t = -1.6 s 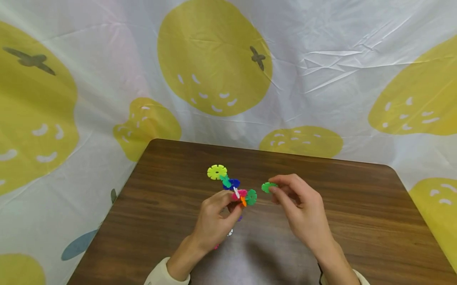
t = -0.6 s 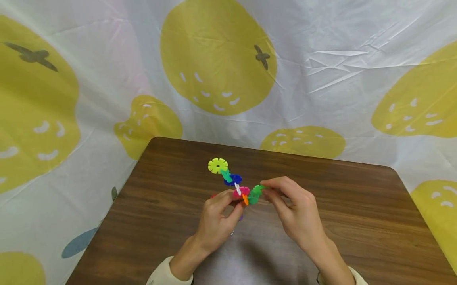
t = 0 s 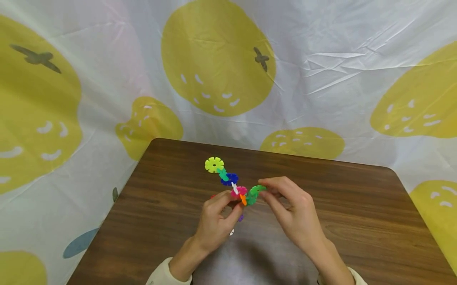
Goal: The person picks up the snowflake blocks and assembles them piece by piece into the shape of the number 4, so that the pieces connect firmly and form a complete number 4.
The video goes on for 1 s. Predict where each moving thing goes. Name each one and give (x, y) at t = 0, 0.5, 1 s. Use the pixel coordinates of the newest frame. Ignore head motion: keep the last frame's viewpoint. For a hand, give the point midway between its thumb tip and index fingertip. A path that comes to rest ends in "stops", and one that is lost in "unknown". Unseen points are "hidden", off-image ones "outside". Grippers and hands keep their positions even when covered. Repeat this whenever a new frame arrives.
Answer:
right hand: (262, 187) (283, 174) (273, 189)

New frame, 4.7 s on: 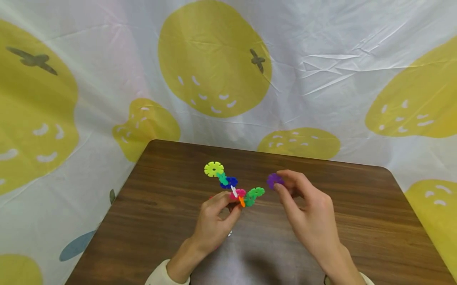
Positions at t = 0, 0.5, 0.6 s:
purple snowflake block: (275, 181) (266, 183) (265, 183)
right hand: (276, 179) (267, 180) (266, 180)

